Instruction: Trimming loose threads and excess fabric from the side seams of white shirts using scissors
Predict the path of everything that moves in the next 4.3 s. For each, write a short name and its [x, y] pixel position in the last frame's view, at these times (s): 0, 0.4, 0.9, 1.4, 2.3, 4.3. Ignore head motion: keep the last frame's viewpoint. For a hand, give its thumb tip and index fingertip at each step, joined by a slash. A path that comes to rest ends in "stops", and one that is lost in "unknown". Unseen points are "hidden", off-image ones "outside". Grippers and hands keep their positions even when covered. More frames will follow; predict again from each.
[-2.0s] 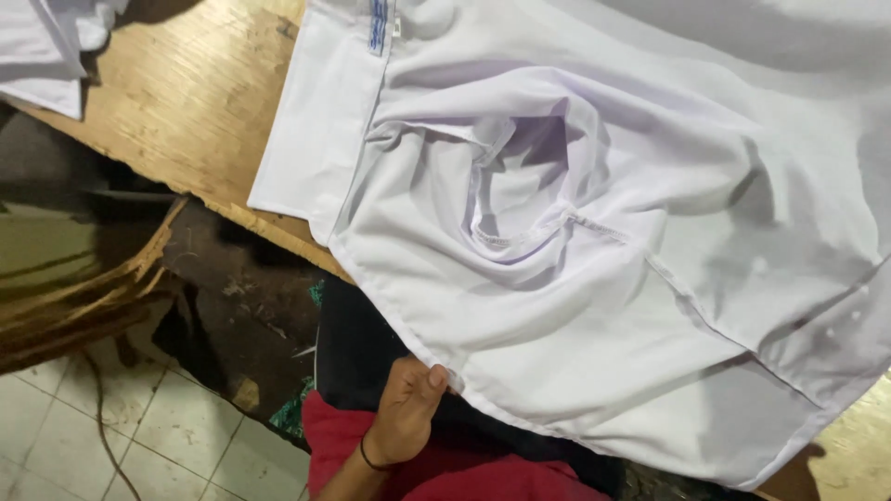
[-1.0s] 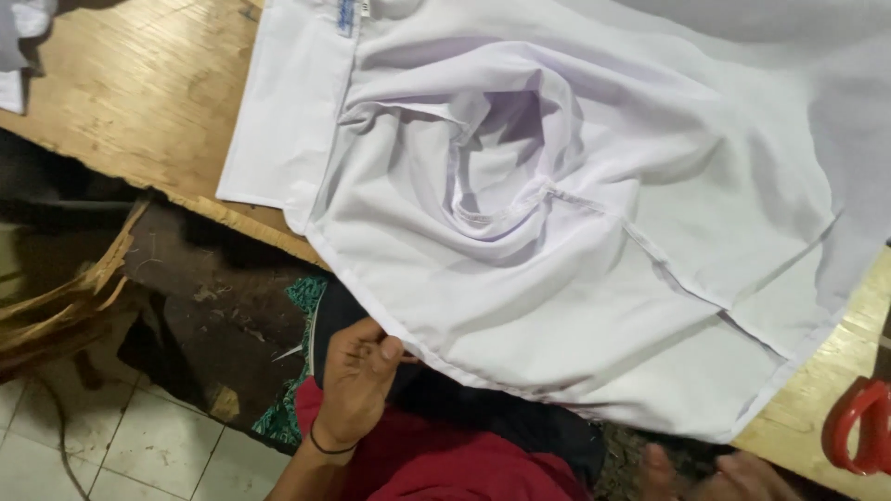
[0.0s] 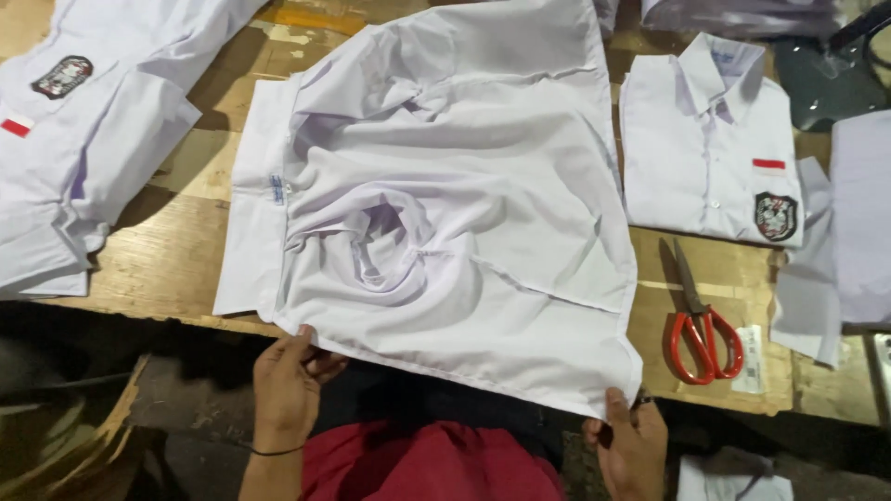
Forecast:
white shirt with blue collar label: [445, 209] [433, 203] [425, 195] [448, 186] [443, 181] [443, 164]
left hand: [307, 328]/[315, 338] [272, 320]/[254, 318] [179, 287]/[186, 274] [225, 245]/[180, 211] [217, 192]/[193, 174] [234, 250]/[229, 236]
right hand: [614, 389]/[618, 408] [608, 398]/[623, 376] [598, 342]/[605, 323] [619, 280]/[633, 263] [639, 294]/[636, 285] [703, 40]/[698, 24]

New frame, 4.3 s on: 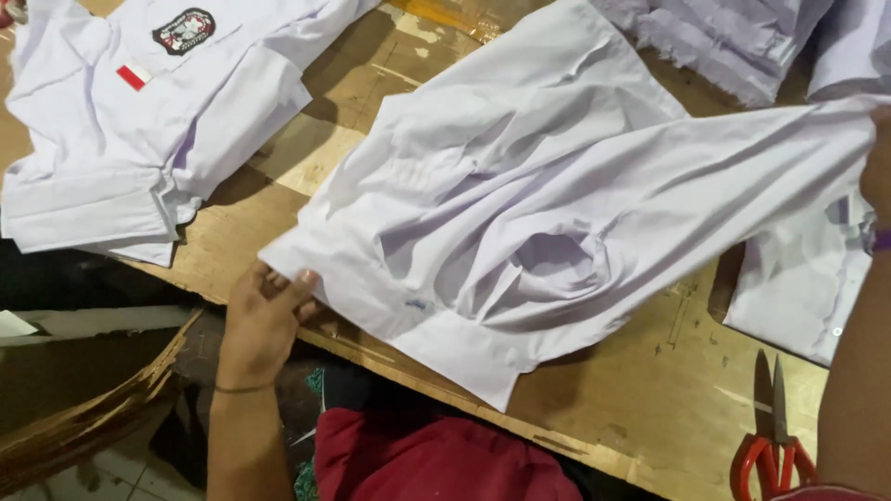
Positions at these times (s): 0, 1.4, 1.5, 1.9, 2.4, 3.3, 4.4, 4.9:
white shirt with blue collar label: [536, 209] [588, 206] [588, 209] [584, 204] [577, 213] [588, 227] [574, 228] [554, 241]
red-handled scissors: [771, 443] [771, 443] [771, 443] [771, 443] [775, 442] [780, 441] [557, 345] [549, 354]
left hand: [311, 273]/[307, 251] [442, 352]/[443, 351] [436, 345]/[436, 336] [433, 285]/[416, 266] [436, 342]/[443, 329] [440, 344]/[448, 336] [442, 340]/[444, 338] [429, 325]/[441, 334]
right hand: [868, 128]/[869, 107] [691, 366]/[713, 364] [694, 365]/[714, 361] [544, 377]/[552, 338] unknown

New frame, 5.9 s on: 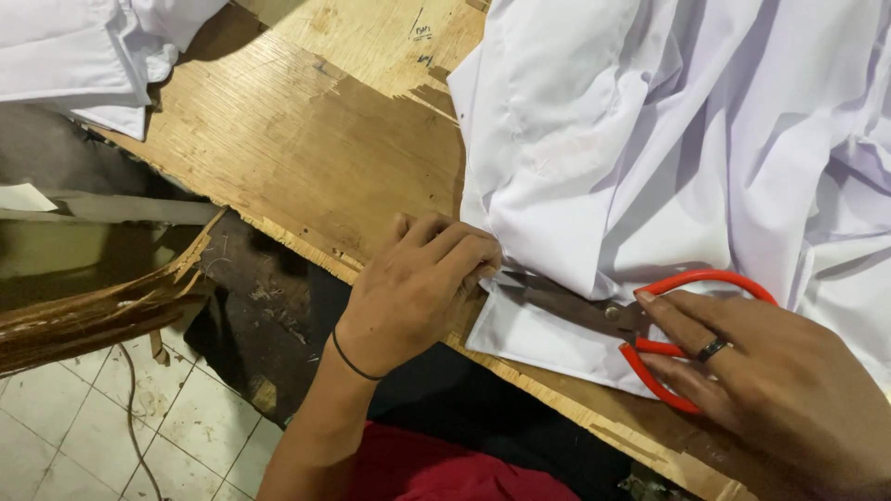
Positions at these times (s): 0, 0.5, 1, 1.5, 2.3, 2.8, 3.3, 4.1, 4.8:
white shirt with blue collar label: [689, 160] [683, 165] [678, 165] [681, 162] [674, 150] [683, 164] [684, 166] [692, 142] [701, 127]
red-handled scissors: [633, 324] [616, 321] [619, 322] [621, 326] [614, 330] [610, 331] [607, 329] [596, 331] [612, 340]
left hand: [475, 263]/[485, 264] [477, 258]/[483, 267] [468, 262]/[481, 265] [419, 247]/[429, 242] [481, 278]/[480, 283] [474, 268]/[479, 265] [482, 274]/[484, 284] [468, 269]/[473, 282] [314, 229]/[335, 229]
right hand: [657, 360]/[659, 343] [632, 385]/[630, 296] [639, 388]/[639, 320] [645, 378]/[643, 319] [645, 376]/[630, 300] [646, 383]/[634, 326] [657, 388]/[631, 354] [640, 374]/[617, 301] [655, 371]/[632, 327]

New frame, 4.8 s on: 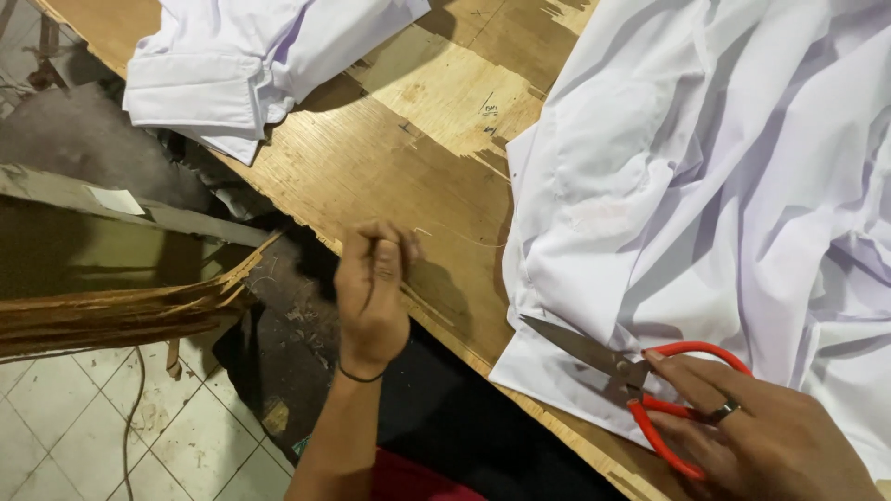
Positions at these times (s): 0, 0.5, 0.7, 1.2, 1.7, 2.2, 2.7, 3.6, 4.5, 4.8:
white shirt with blue collar label: [717, 202] [713, 216] [718, 218] [712, 219] [706, 221] [703, 223] [704, 225] [718, 221] stops
red-handled scissors: [633, 374] [667, 376] [656, 378] [622, 367] [613, 363] [615, 364] [611, 361] [801, 343] [772, 350] [578, 295]
left hand: [391, 243]/[406, 246] [500, 317]/[505, 305] [515, 314]/[523, 303] [508, 297]/[510, 296] [494, 299]/[506, 300] [493, 298]/[505, 297] [498, 305]/[507, 301] [446, 400]/[446, 374] [488, 291]/[507, 283] [478, 292]/[491, 284]
right hand: [670, 419]/[651, 372] [692, 429]/[690, 388] [681, 425]/[670, 352] [656, 416]/[646, 364] [630, 402]/[637, 341] [632, 404]/[639, 341] [630, 400]/[635, 343] [787, 381]/[801, 325] [741, 389]/[762, 313] [523, 328]/[583, 276]

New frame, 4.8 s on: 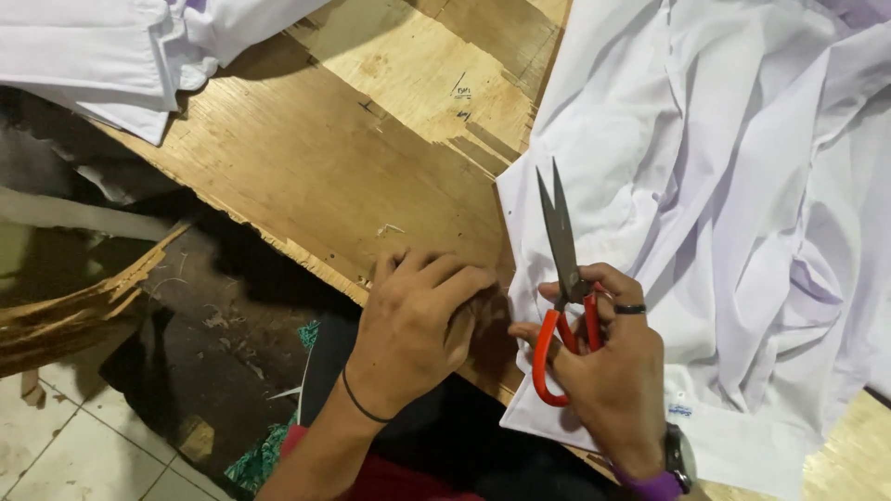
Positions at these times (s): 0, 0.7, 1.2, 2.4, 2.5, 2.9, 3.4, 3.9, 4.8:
white shirt with blue collar label: [703, 223] [703, 223] [703, 223] [703, 223] [703, 223] [703, 223] [703, 223] [762, 230] [775, 223]
red-handled scissors: [572, 295] [614, 325] [614, 395] [612, 385] [609, 382] [626, 380] [742, 289] [690, 302] [675, 325]
left hand: [471, 297]/[488, 289] [504, 287]/[521, 281] [516, 288]/[522, 304] [511, 292]/[520, 300] [512, 294]/[522, 301] [461, 271]/[475, 275] [551, 279]/[577, 262] [573, 268]/[583, 268] [579, 261]/[582, 262]
right hand: [517, 332]/[576, 276] [587, 356]/[609, 309] [623, 428]/[647, 369] [619, 405]/[643, 363] [614, 403]/[642, 358] [633, 412]/[667, 346] [733, 333]/[765, 263] [686, 344]/[711, 277] [686, 365]/[690, 309]

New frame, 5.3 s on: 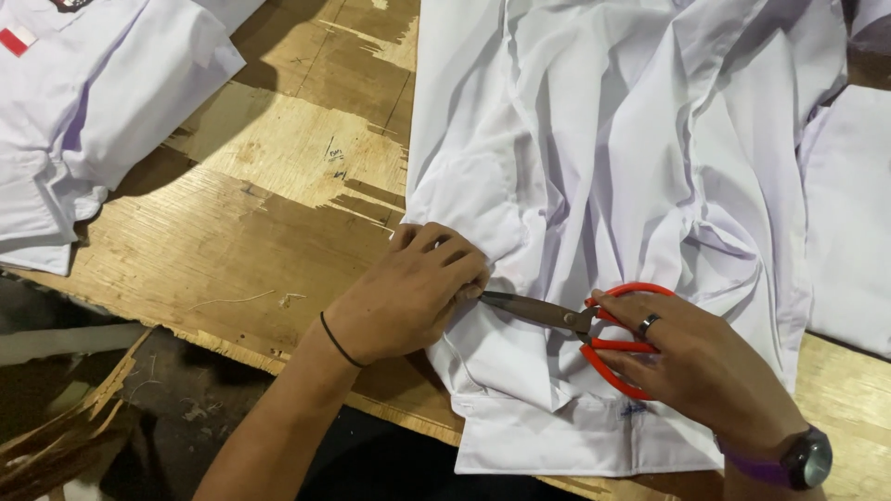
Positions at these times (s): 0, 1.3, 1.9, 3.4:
red-handled scissors: [581, 323] [594, 327] [588, 329] [605, 309]
left hand: [473, 288]/[474, 285] [474, 293]/[477, 298] [478, 288]/[477, 287] [450, 264]/[463, 264]
right hand: [607, 362]/[596, 300] [610, 364]/[602, 311] [609, 366]/[599, 310] [623, 346]/[621, 293]

